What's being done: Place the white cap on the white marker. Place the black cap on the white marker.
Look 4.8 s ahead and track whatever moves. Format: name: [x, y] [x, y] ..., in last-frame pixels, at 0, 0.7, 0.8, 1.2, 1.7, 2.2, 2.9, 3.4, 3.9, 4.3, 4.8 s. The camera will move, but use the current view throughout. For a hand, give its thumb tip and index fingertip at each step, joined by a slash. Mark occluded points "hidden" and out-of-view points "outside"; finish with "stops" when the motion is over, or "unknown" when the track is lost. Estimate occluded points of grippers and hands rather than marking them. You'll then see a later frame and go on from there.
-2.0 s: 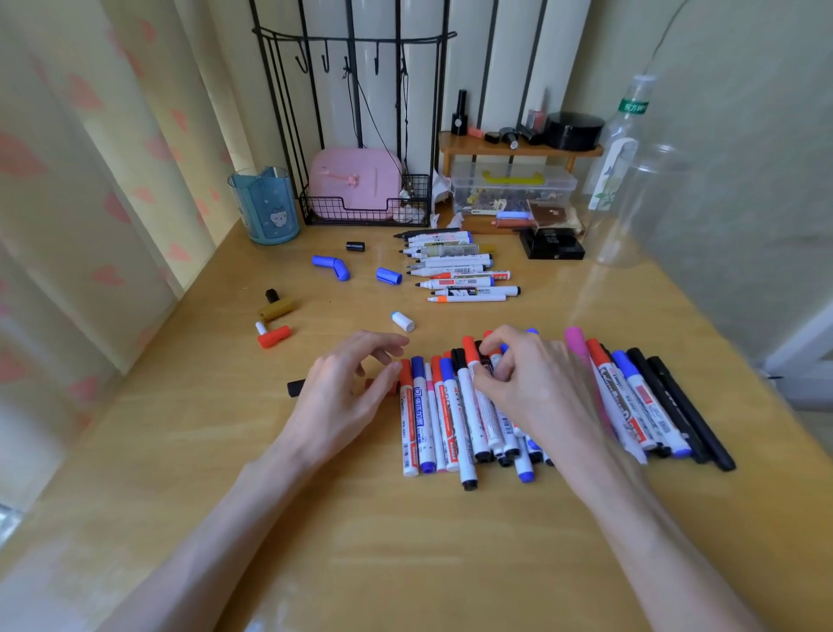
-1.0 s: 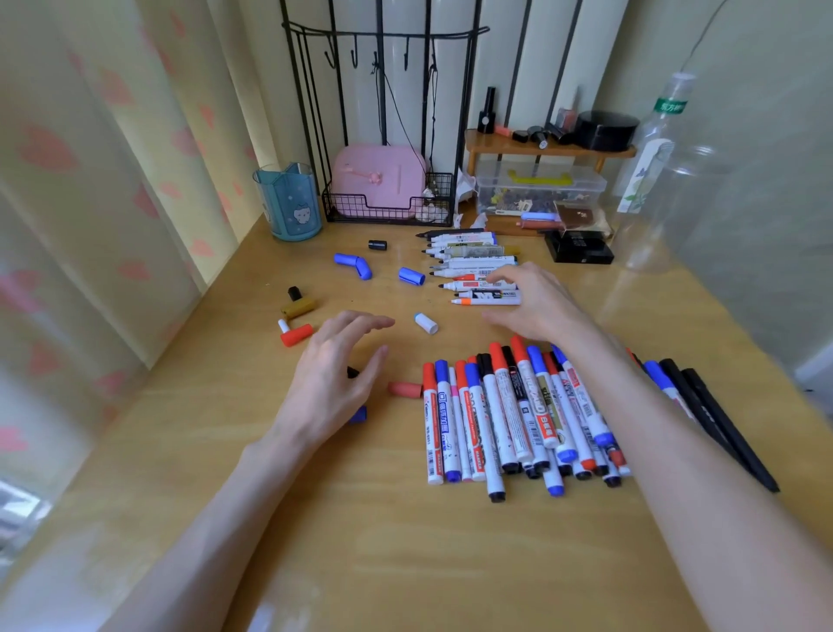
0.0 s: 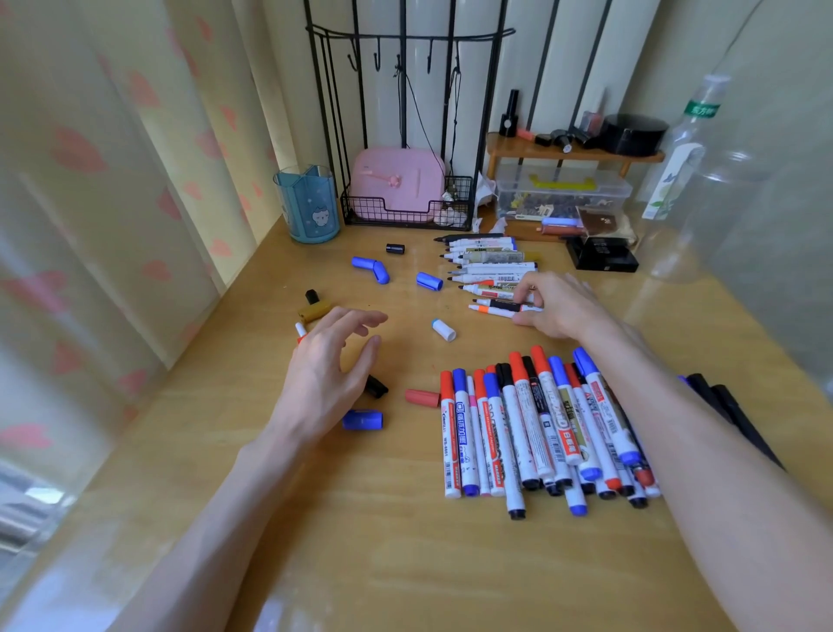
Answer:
thin white marker with orange band: [505, 313] [498, 301] [491, 302] [477, 316] [450, 328] [519, 377] [501, 390] [513, 402] [572, 383] [575, 380] [578, 376]
small white cap: [301, 328] [301, 328] [301, 328] [297, 335] [354, 346] [423, 360] [442, 385] [451, 374] [560, 354] [563, 354] [567, 354]
left hand: [372, 339]/[383, 321] [292, 337]/[302, 311] [282, 340]/[291, 313] [290, 338]/[306, 333] [320, 305]/[324, 306] [420, 362]/[435, 355] [450, 391]/[450, 386] [455, 378]/[463, 375] [449, 375]/[461, 345] [442, 372]/[456, 349] [412, 348]/[419, 317]
right hand: [511, 317]/[517, 300] [505, 299]/[506, 295] [497, 299]/[498, 293] [479, 312]/[479, 309] [453, 329]/[452, 328] [531, 377]/[514, 372] [516, 386]/[498, 383] [501, 397]/[500, 391] [571, 385]/[592, 414] [560, 367]/[571, 372] [510, 319]/[512, 287]

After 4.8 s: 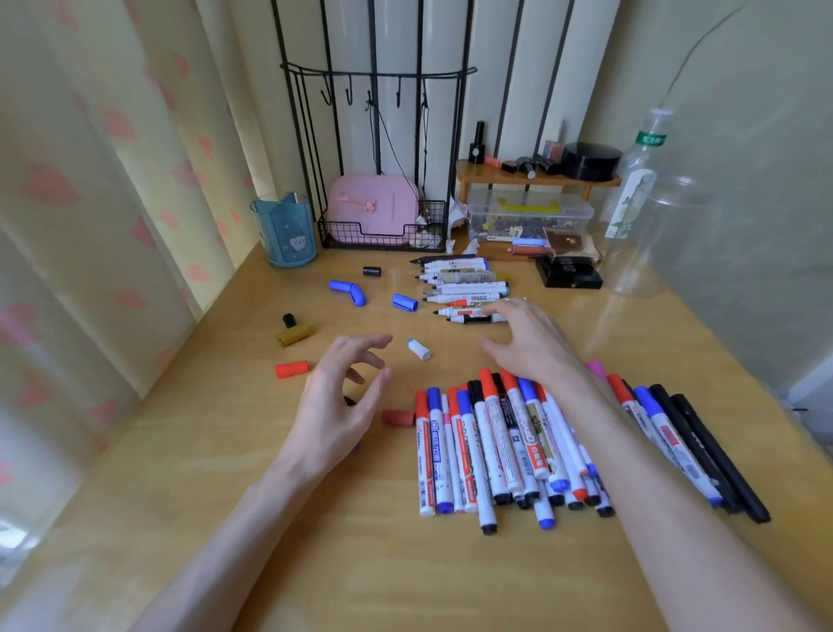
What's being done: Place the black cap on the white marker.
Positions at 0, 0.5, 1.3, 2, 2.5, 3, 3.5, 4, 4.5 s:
white marker with black patterned label: [480, 318] [486, 335] [479, 381] [473, 400] [466, 409] [481, 394] [476, 402] [468, 398] [463, 405]
black cap with clip: hidden hidden [352, 410] [403, 394] [412, 403] [350, 387] [362, 417] stops
short wide black cap: hidden hidden hidden hidden hidden hidden [322, 432] [382, 401] [398, 402]
left hand: [385, 369]/[392, 339] [377, 369]/[384, 336] [349, 411]/[355, 408] [411, 407]/[412, 390] [425, 410]/[429, 397] [352, 393]/[362, 383] [316, 442]/[320, 420] [381, 413]/[379, 401] [395, 412]/[394, 399]
right hand: [481, 337]/[483, 307] [486, 339]/[490, 324] [488, 387]/[475, 371] [486, 403]/[469, 381] [484, 411]/[464, 390] [497, 398]/[486, 378] [487, 403]/[474, 383] [483, 401]/[469, 377] [480, 404]/[463, 383]

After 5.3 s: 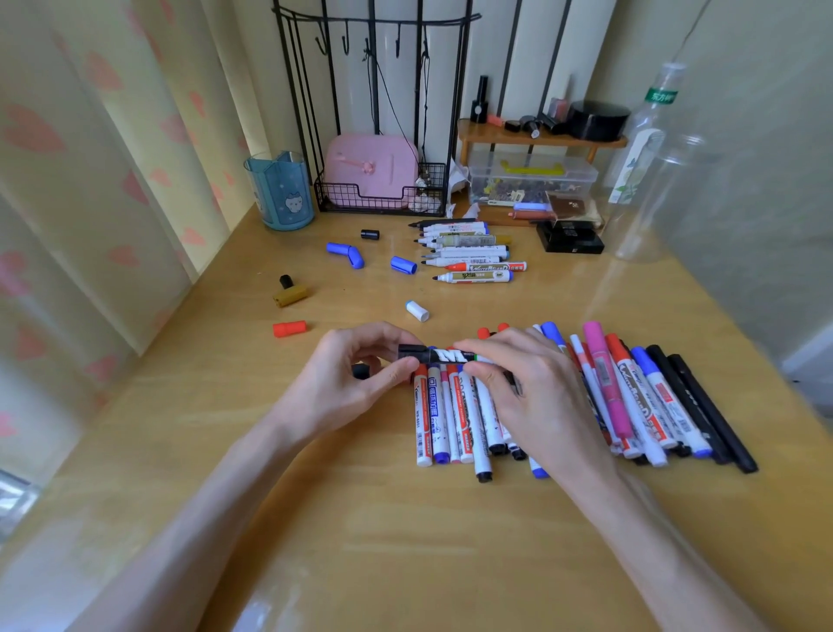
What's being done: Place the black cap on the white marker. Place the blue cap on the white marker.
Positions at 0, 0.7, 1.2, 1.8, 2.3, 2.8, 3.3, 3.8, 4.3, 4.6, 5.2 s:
white marker with black patterned label: [466, 356] [466, 352] [476, 337] [478, 333] [461, 355] [459, 356] [457, 363] [459, 362] [453, 352] [436, 381] [449, 408]
short wide black cap: [414, 353] [368, 347] stops
small narrow black cap: [286, 281] [286, 281] [288, 281] [380, 341] [395, 354] [395, 357] [402, 363] [410, 361] [438, 323] [423, 344] [434, 344]
left hand: [413, 362]/[416, 353] [365, 343]/[370, 332] [255, 295]/[299, 278] [379, 356]/[377, 342] [397, 366]/[398, 353] [397, 368]/[396, 356] [405, 370]/[412, 355] [408, 364]/[417, 353] [398, 355]/[413, 327] [405, 369]/[419, 351] [397, 350]/[411, 334]
right hand: [475, 359]/[463, 340] [481, 358]/[470, 339] [489, 346]/[479, 322] [486, 342]/[480, 319] [474, 360]/[460, 341] [476, 361]/[462, 343] [467, 366]/[457, 341] [469, 368]/[460, 346] [446, 350]/[453, 330] [418, 375]/[429, 365] [433, 331]/[439, 302]

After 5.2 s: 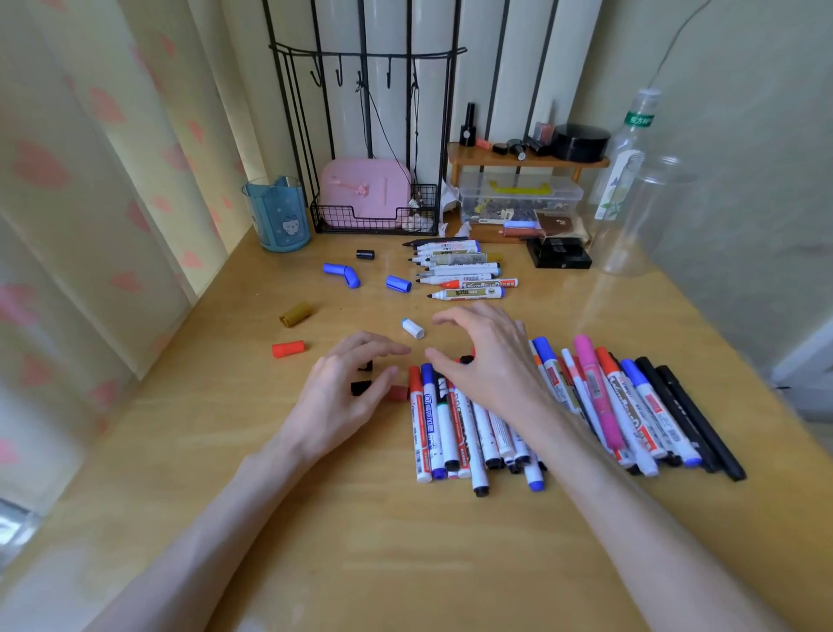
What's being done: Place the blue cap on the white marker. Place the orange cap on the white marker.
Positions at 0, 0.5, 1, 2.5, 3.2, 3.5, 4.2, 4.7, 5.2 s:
white marker with gold label and blue end: [467, 293] [465, 297] [463, 307] [437, 395] [456, 392] [537, 368] [529, 360] stops
blue cap: [347, 417] [347, 417] [347, 417] [385, 398] [413, 364] [519, 337] [522, 346] stops
white marker with orange tip: [478, 283] [478, 283] [478, 283] [478, 283] [478, 283] [478, 283] [478, 283] [478, 283] [468, 307]
left hand: [393, 368]/[407, 352] [357, 315]/[370, 295] [363, 311]/[375, 298] [397, 412]/[392, 393] [411, 385]/[413, 340] [437, 385]/[449, 352] [397, 354]/[410, 331] [321, 323]/[331, 304] [295, 356]/[297, 345]
right hand: [428, 348]/[434, 320] [460, 308]/[455, 277] [460, 315]/[458, 299] [438, 401]/[429, 379] [442, 392]/[451, 388] [519, 363]/[536, 350] [491, 335]/[493, 310] [454, 304]/[456, 275] [463, 311]/[466, 303]

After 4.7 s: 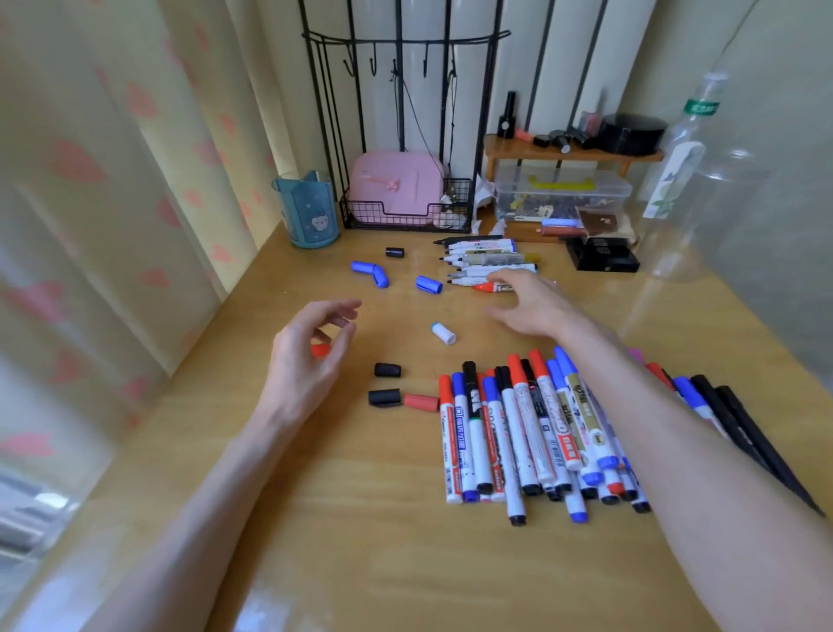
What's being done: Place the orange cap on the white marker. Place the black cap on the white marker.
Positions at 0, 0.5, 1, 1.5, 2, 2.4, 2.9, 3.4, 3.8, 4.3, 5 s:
white marker with orange tip: [508, 287] [508, 316] [481, 371] [494, 402] [503, 399] [503, 400] [484, 408] [484, 402] [486, 402] [522, 381] [618, 425]
orange cap: [320, 349] [316, 350] [382, 364] [414, 396] [408, 374] [422, 388] [441, 403] [446, 395] [449, 398] [474, 360] [593, 366]
left hand: [349, 327]/[360, 307] [322, 359]/[323, 347] [387, 376]/[386, 361] [419, 409]/[418, 391] [411, 378]/[405, 379] [416, 394]/[410, 387] [439, 401]/[446, 404] [439, 390]/[449, 392] [444, 392]/[453, 393] [438, 376]/[443, 345] [444, 382]/[453, 364]
right hand: [489, 308]/[490, 277] [498, 317]/[501, 308] [475, 367]/[468, 357] [481, 398]/[474, 381] [493, 395]/[487, 379] [492, 398]/[483, 376] [483, 405]/[477, 388] [488, 397]/[482, 388] [488, 399]/[482, 387] [503, 379]/[503, 357] [597, 375]/[611, 368]

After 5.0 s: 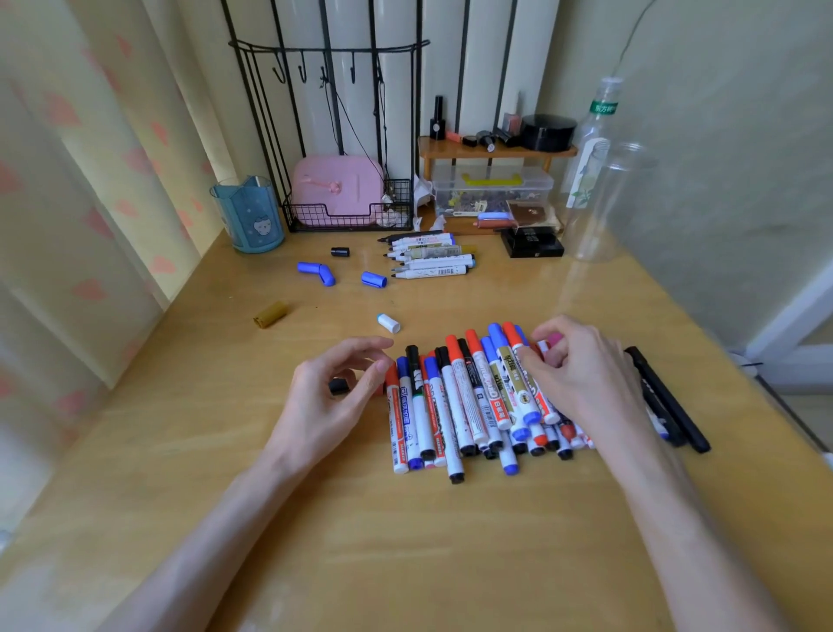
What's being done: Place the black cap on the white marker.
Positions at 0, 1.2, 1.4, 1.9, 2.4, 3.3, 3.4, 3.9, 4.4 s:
short wide black cap: [334, 360] [334, 360] [334, 360] [333, 360] [364, 356] [375, 369] [375, 371] [392, 352] [459, 338]
white marker with orange tip: [536, 383] hidden hidden hidden [524, 366] [524, 366] [524, 366] hidden hidden
orange cap: [513, 335] hidden hidden hidden [488, 316] stops
white marker with black tip and print: [429, 272] [421, 278] [427, 291] [420, 294] [432, 351] [415, 366] [415, 367] [449, 364] [483, 380]
left hand: [383, 362]/[391, 346] [310, 330]/[320, 316] [307, 329]/[317, 316] [334, 364]/[336, 351] [360, 362]/[365, 351] [369, 370]/[380, 362] [370, 370]/[381, 361] [371, 364]/[375, 344] [372, 369]/[382, 356]
right hand: [521, 345]/[534, 338] [420, 294]/[417, 265] [429, 297]/[428, 279] [422, 296]/[420, 287] [442, 355]/[431, 344] [434, 368]/[420, 349] [433, 370]/[419, 350] [436, 367]/[442, 357] [486, 342]/[485, 340]

